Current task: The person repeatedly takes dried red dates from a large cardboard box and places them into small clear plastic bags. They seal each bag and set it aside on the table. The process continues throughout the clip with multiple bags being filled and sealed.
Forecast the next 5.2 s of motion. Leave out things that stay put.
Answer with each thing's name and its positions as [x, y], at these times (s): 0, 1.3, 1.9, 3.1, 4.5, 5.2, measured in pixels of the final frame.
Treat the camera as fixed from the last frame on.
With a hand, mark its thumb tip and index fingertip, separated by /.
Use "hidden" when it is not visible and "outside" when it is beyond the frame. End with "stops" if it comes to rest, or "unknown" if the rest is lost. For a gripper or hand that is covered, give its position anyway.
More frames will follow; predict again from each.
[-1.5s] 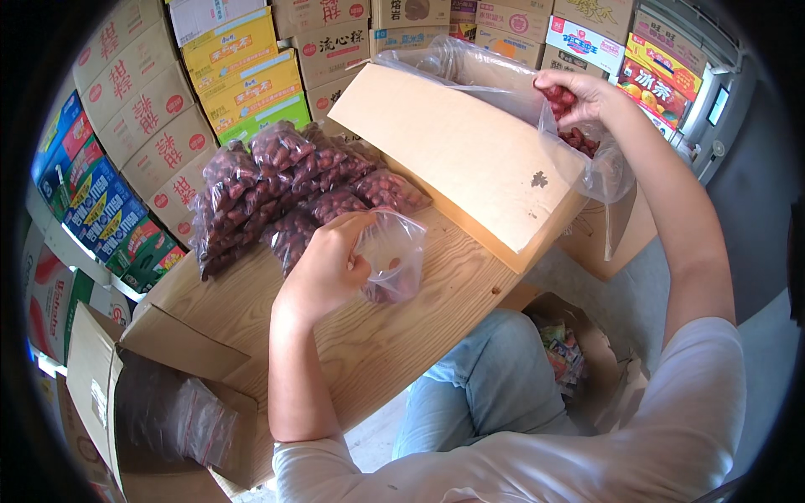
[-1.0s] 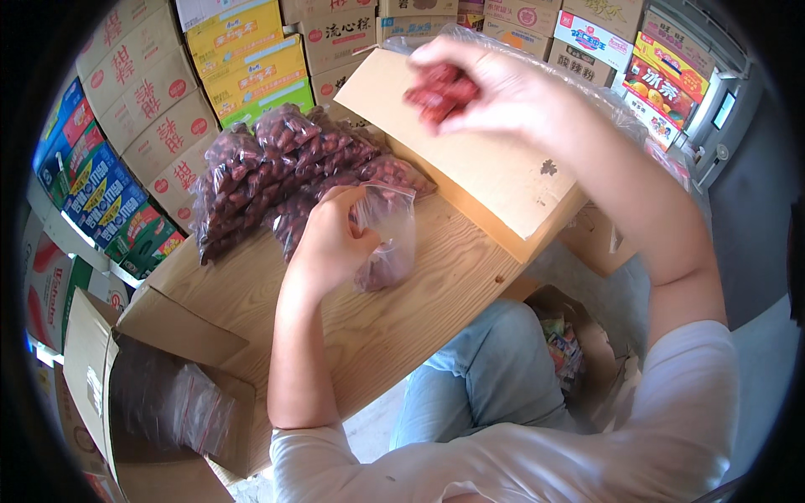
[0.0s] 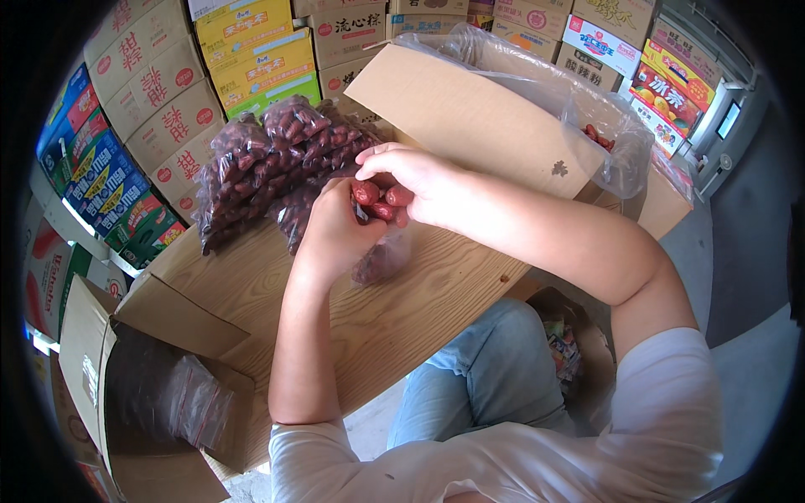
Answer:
clear plastic zip bag: [382, 254] [394, 234] [398, 232] [402, 229] [391, 230] [397, 232]
left hand: [382, 221]/[372, 195] [376, 228]/[380, 183] [373, 224]/[380, 183] [370, 232]/[383, 190] [350, 239]/[368, 193] [359, 241]/[374, 198]
right hand: [357, 173]/[357, 164] [487, 59]/[492, 37] [514, 135]/[510, 129] [564, 53]/[563, 49] [500, 146]/[502, 136] [550, 161]/[537, 149]

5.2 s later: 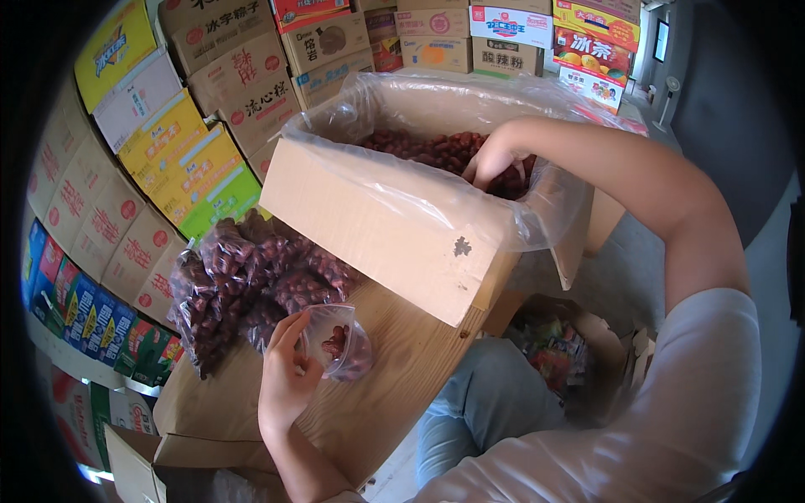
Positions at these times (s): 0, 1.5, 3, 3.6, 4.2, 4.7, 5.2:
handful of dried red dates: hidden hidden [486, 120] [305, 290] [311, 303] [323, 304] hidden
left hand: [309, 361]/[308, 318] [315, 361]/[313, 319] [322, 352]/[315, 312] [314, 343]/[306, 310] [317, 331]/[311, 306] stops
right hand: [471, 205]/[460, 188] [468, 194]/[464, 195] [468, 111]/[467, 108] [283, 307]/[283, 289] [290, 317]/[289, 295] [291, 303]/[287, 284] [279, 316]/[283, 314]

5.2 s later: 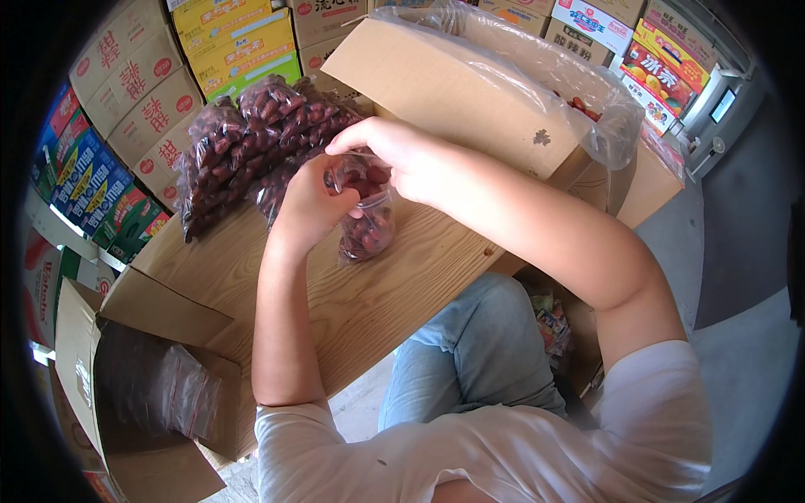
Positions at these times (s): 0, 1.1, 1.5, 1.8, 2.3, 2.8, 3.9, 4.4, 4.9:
clear plastic zip bag: [365, 223] [387, 202] [380, 203] [379, 204] [382, 204] [382, 203] [394, 224] [390, 233] [390, 227]
handful of dried red dates: hidden hidden hidden hidden hidden [553, 106] [492, 51] [392, 199] hidden
left hand: [351, 193]/[348, 162] [350, 213]/[365, 164] [341, 215]/[354, 166] [340, 219]/[354, 169] [343, 216]/[359, 167] [347, 209]/[362, 163] [369, 207]/[377, 170] [369, 214]/[374, 180] [357, 212]/[368, 176]
right hand: [329, 149]/[329, 154] [509, 103]/[501, 96] [493, 113]/[494, 114] [493, 113]/[492, 110] [517, 122]/[521, 122] [547, 120]/[530, 112] [478, 35]/[453, 30] [388, 182]/[372, 173] [427, 183]/[408, 182]

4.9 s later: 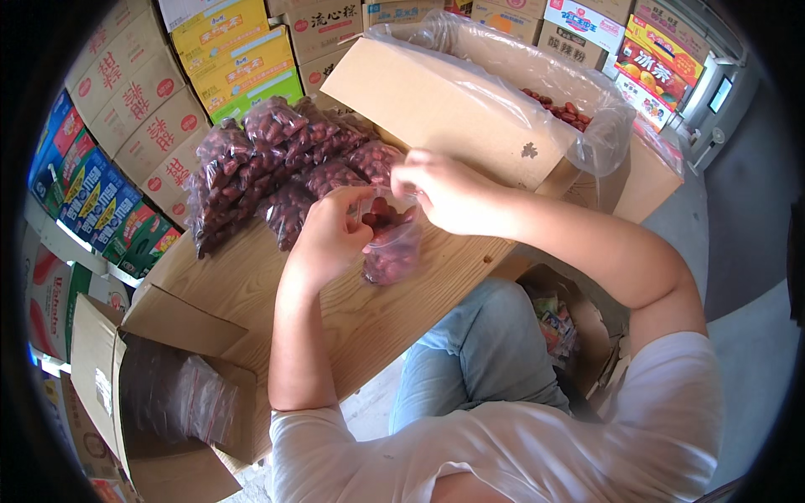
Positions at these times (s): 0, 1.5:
clear plastic zip bag: [391, 240] [290, 232]
left hand: [360, 228]/[369, 193] [319, 260]/[294, 239]
right hand: [424, 198]/[407, 198] [314, 245]/[299, 198]

